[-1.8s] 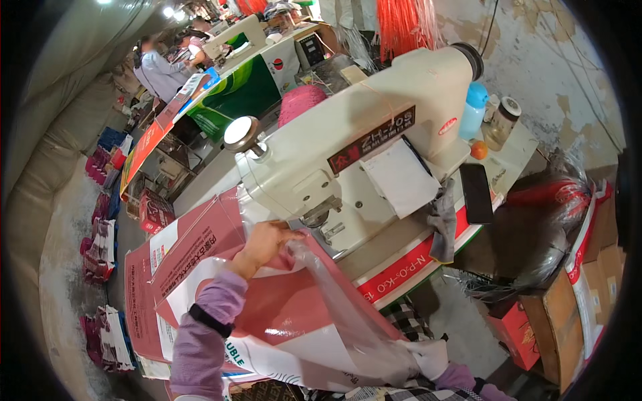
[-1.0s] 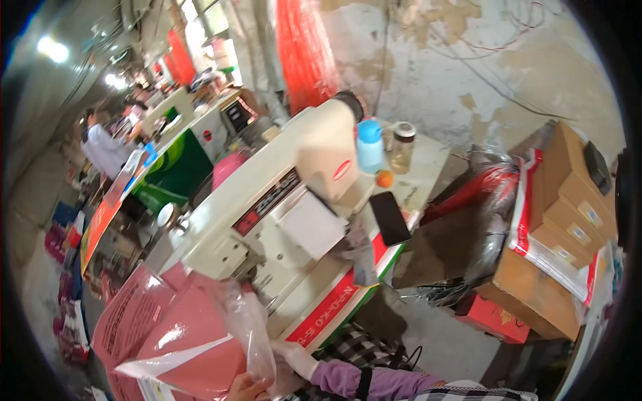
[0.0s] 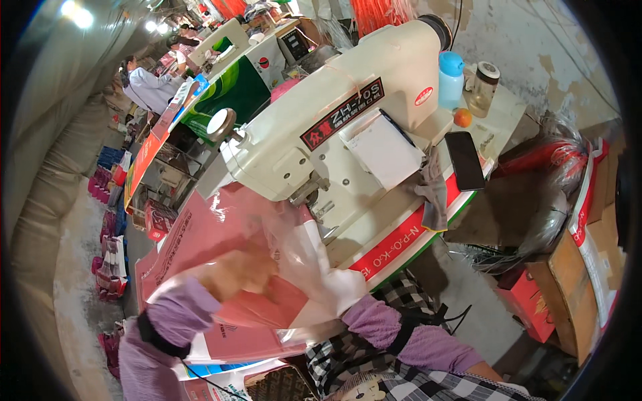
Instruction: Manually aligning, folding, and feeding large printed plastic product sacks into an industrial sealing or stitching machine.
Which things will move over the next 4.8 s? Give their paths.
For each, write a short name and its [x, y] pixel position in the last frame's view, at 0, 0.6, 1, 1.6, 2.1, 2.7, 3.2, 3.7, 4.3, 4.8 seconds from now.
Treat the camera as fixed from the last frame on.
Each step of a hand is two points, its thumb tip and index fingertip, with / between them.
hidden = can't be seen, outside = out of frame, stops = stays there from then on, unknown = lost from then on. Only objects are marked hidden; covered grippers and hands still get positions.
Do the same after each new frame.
pink and white printed plastic sack: [236, 256] [227, 272] [235, 272] [235, 275] [246, 269] [234, 234] [166, 236] [166, 281] [219, 293] [212, 256]
left hand: [287, 300]/[297, 283] [306, 252]/[304, 250] [296, 310]/[297, 307] [347, 316]/[343, 309] [384, 370]/[372, 351] [253, 241]/[259, 215] [144, 205]/[146, 200] [263, 322]/[260, 298] [328, 239]/[321, 220] [222, 342]/[213, 319]
right hand: [325, 281]/[327, 246] [337, 275]/[337, 257] [360, 293]/[351, 274] [361, 303]/[348, 289] [349, 264]/[354, 229] [333, 241]/[329, 213] [315, 242]/[307, 238] [323, 353]/[312, 331] [349, 352]/[364, 344] [340, 306]/[341, 295]

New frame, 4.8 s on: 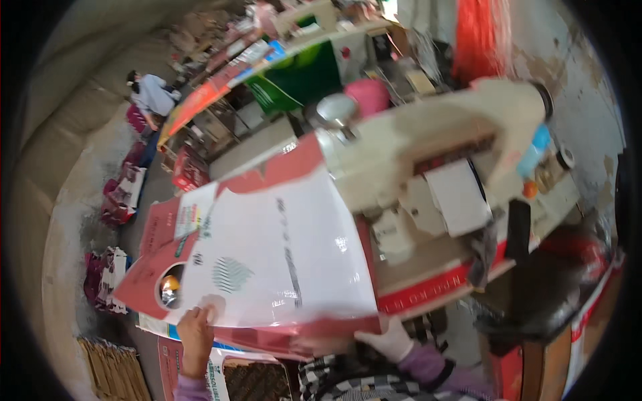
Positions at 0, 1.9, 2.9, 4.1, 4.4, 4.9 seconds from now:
pink and white printed plastic sack: [256, 251] [163, 390] stops
pink and white printed plastic sack: [191, 221] [191, 221] [216, 271] [215, 268] [216, 278] [213, 305]
left hand: [222, 327]/[221, 302] outside [298, 309]/[291, 312] [278, 307]/[273, 312] [257, 351]/[249, 348] [226, 388]/[224, 383]
right hand: [361, 332]/[362, 320] [301, 362]/[299, 355] [299, 301]/[306, 309] [283, 327]/[277, 320] [277, 340]/[274, 334] [327, 251]/[347, 234]

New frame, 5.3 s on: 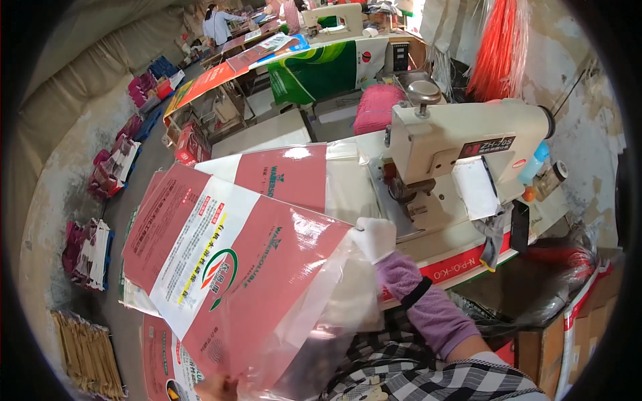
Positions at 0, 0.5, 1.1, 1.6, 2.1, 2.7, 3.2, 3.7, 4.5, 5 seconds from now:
pink and white printed plastic sack: [231, 276] [223, 263] [322, 267] [300, 189] [279, 238] [293, 245] [294, 230] [269, 233] [268, 230] [282, 241]
left hand: [229, 377]/[226, 377] [187, 191]/[192, 178] [373, 205]/[386, 202] [319, 220]/[322, 207] [387, 329]/[387, 317] [398, 356]/[403, 346] [402, 309]/[405, 299] [381, 310]/[381, 320] [423, 299]/[428, 285] [396, 352]/[400, 343]
right hand: [360, 236]/[359, 230] [311, 311]/[305, 295] [432, 340]/[431, 330] [399, 253]/[399, 237] [395, 270]/[388, 252] [406, 316]/[414, 285] [385, 244]/[383, 234] [403, 254]/[396, 243] [388, 327]/[377, 324] [405, 268]/[409, 247]

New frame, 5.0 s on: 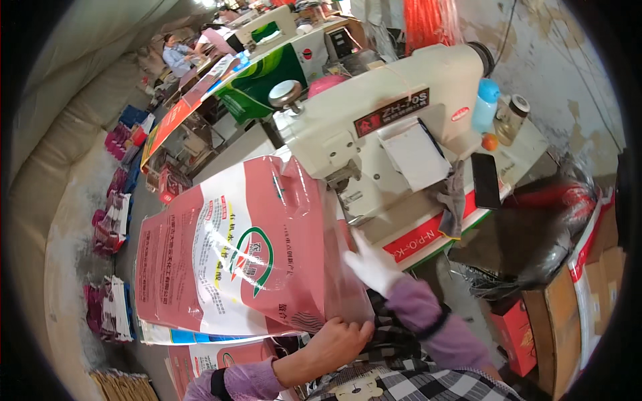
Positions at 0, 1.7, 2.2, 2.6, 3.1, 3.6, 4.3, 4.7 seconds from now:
pink and white printed plastic sack: [251, 256] [158, 267] [222, 260] [240, 269] [250, 220] [212, 265] [202, 396] [187, 359]
left hand: [361, 342]/[362, 332] [294, 307]/[309, 273] [286, 225]/[293, 216] [344, 244]/[339, 223] [224, 309]/[222, 281] [197, 336]/[199, 326] outside [246, 362]/[246, 361]
right hand: [357, 258]/[361, 236] [344, 335]/[338, 325] [348, 320]/[359, 321] [351, 333]/[364, 336] [346, 285]/[350, 278] [283, 334]/[285, 330] [272, 347]/[259, 344] [290, 332]/[284, 330]

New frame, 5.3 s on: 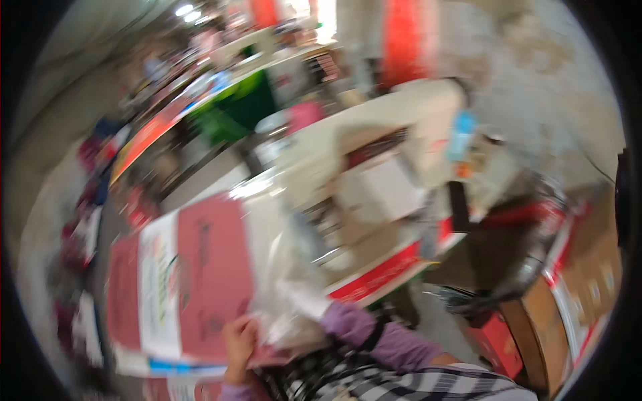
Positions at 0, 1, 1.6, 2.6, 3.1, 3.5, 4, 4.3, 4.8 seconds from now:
pink and white printed plastic sack: [201, 281] [149, 299] [165, 323] [170, 318] [172, 305] [256, 286] [295, 232] [253, 207] [322, 276]
left hand: [255, 320]/[259, 326] [248, 333]/[243, 330] outside outside unknown
right hand: [278, 282]/[279, 292] [246, 333]/[243, 328] [252, 281]/[254, 281] [277, 274]/[284, 272] [257, 363]/[243, 342] [391, 335]/[388, 320] [372, 317]/[365, 299] [327, 258]/[321, 246] [323, 301]/[316, 283]

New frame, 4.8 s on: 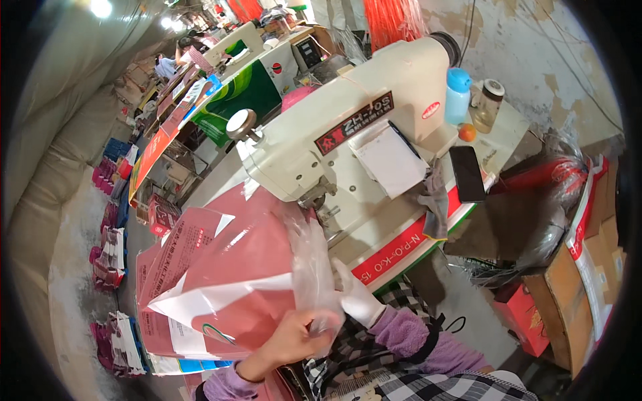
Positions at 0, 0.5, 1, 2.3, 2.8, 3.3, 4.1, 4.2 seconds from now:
pink and white printed plastic sack: [241, 281] [261, 273] [264, 267] [225, 239] [219, 279] [195, 281] [208, 393] [208, 393]
left hand: [329, 331]/[335, 321] [358, 366]/[352, 351] [335, 331]/[326, 322] [124, 292]/[123, 284] [227, 361]/[222, 346] [196, 363]/[204, 356] outside outside
right hand: [325, 288]/[320, 270] [351, 324]/[350, 294] [335, 266]/[332, 260] [333, 292]/[322, 280] [337, 294]/[335, 287] [275, 332]/[266, 312] [272, 331]/[271, 323] [274, 323]/[273, 315]

